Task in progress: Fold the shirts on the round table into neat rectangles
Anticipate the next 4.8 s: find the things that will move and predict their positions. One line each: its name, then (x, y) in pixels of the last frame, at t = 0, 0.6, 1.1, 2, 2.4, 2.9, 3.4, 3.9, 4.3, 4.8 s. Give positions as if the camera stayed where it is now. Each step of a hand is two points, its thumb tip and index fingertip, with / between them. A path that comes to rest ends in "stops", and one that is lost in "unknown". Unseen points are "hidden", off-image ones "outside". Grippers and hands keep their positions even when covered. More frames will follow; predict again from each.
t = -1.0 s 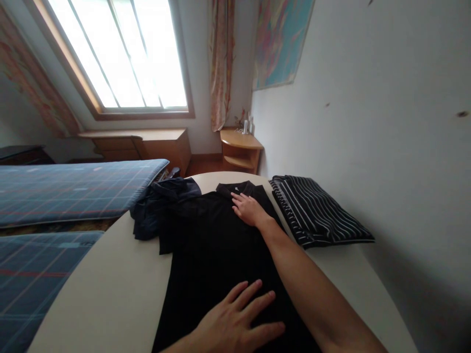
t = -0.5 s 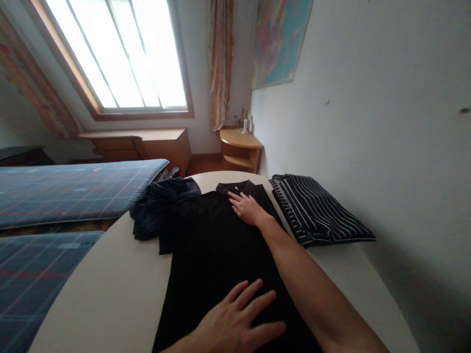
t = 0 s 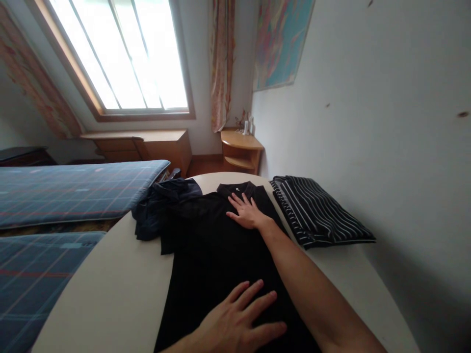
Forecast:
left hand: (260, 339)/(284, 326) (262, 340)/(285, 327) outside/(282, 322) (175, 225)/(170, 214) (173, 225)/(168, 213) (175, 223)/(175, 208) (199, 243)/(214, 231) (186, 243)/(197, 236) (189, 232)/(192, 239) (189, 236)/(191, 230)
right hand: (226, 213)/(228, 197) (234, 206)/(240, 193) (236, 201)/(243, 190) (240, 201)/(243, 192) (240, 201)/(243, 193) (201, 227)/(201, 213) (213, 203)/(213, 201) (220, 208)/(218, 203) (218, 210)/(216, 209) (213, 205)/(209, 200)

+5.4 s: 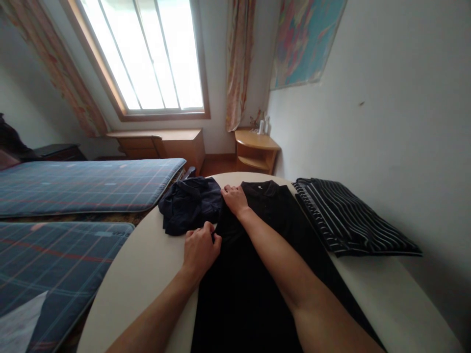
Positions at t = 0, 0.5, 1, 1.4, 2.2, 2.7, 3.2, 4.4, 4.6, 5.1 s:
black polo shirt: (255, 261) (261, 264) (280, 271) (288, 276) (278, 262) (275, 254) (276, 255) (271, 257) (277, 260) (284, 265)
left hand: (213, 233)/(213, 232) (227, 241)/(227, 231) (264, 235)/(266, 230) (277, 253)/(277, 235) (264, 247)/(265, 234) (265, 251)/(266, 229) (265, 252)/(266, 228) (247, 240)/(245, 238) (238, 271)/(234, 259) outside
right hand: (225, 192)/(222, 192) (231, 190)/(228, 189) (246, 190)/(240, 185) (270, 212)/(264, 205) (252, 196)/(251, 191) (240, 183)/(239, 182) (248, 185)/(244, 180) (263, 211)/(265, 201) (269, 211)/(265, 204) (272, 215)/(262, 211)

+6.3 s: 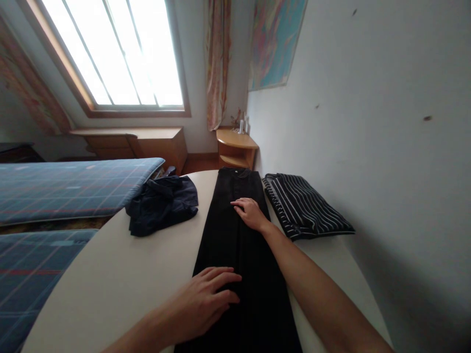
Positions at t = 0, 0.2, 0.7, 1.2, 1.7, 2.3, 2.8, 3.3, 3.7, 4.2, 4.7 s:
left hand: (224, 305)/(238, 306) (226, 302)/(232, 308) (232, 325)/(247, 326) (242, 324)/(245, 323) (231, 318)/(237, 322) (229, 324)/(243, 324) (226, 324)/(246, 298) (225, 306)/(245, 277) (224, 307)/(245, 277) (226, 306)/(240, 300) (231, 317)/(243, 312)
right hand: (235, 206)/(230, 203) (235, 206)/(229, 203) (243, 205)/(236, 200) (242, 203)/(237, 203) (233, 201)/(235, 202) (230, 200)/(231, 196) (236, 248)/(237, 224) outside outside outside outside

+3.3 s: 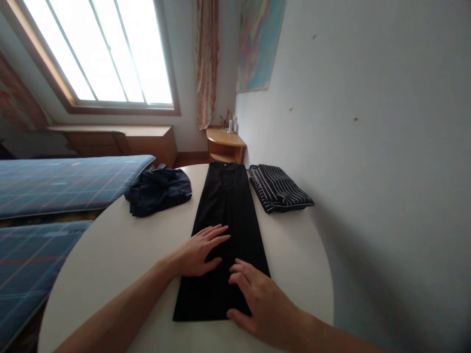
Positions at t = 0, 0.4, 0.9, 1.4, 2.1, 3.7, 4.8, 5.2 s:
left hand: (217, 259)/(232, 238) (216, 260)/(232, 238) (217, 258)/(229, 253) (222, 262)/(230, 259) (224, 262)/(236, 258) (224, 274)/(240, 253) (232, 264)/(240, 251) (228, 264)/(239, 244)
right hand: (228, 317)/(227, 285) (227, 307)/(231, 300) (228, 304)/(234, 306) (244, 320)/(231, 307) (273, 305)/(261, 309) (216, 199)/(217, 193) (202, 172)/(204, 171) (203, 172)/(202, 170)

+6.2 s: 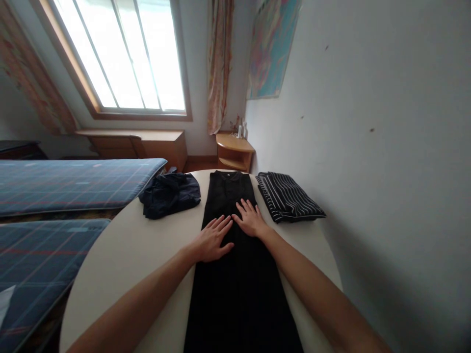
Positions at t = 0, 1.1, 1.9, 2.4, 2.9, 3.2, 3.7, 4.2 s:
black polo shirt: (235, 245) (235, 245) (234, 243) (234, 242) (233, 253) (232, 236) (233, 238) (231, 275)
left hand: (233, 246)/(235, 222) (226, 299)/(244, 270) outside/(225, 348) (204, 340)/(218, 333) (185, 350)/outside (200, 232)/(212, 228) (203, 239)/(214, 230) (206, 273)/(212, 274)
right hand: (233, 215)/(237, 204) outside/(235, 347) outside/(240, 352) (259, 339)/(245, 320) outside (262, 238)/(252, 234) (255, 240)/(249, 232) (255, 283)/(255, 279)

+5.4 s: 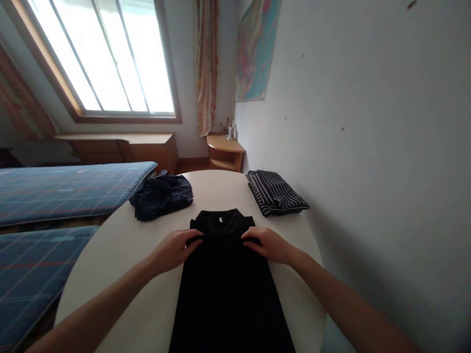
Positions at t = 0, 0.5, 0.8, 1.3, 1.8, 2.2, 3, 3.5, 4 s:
black polo shirt: (226, 279) (226, 270) (225, 268) (227, 261) (231, 258) (221, 262) (212, 256) stops
left hand: (201, 241)/(204, 238) (200, 205)/(200, 203) (200, 212)/(200, 209) (199, 210)/(197, 205) (232, 260)/(232, 234) (216, 257)/(229, 237) (230, 274)/(234, 238) (206, 232)/(200, 216) (235, 299)/(249, 257)
right hand: (245, 245)/(240, 242) (239, 205)/(239, 200) (237, 210)/(236, 207) (237, 206)/(236, 202) (231, 217)/(229, 210) (243, 218)/(248, 219) (244, 216)/(252, 222) (250, 219)/(246, 211) (252, 220)/(249, 211)

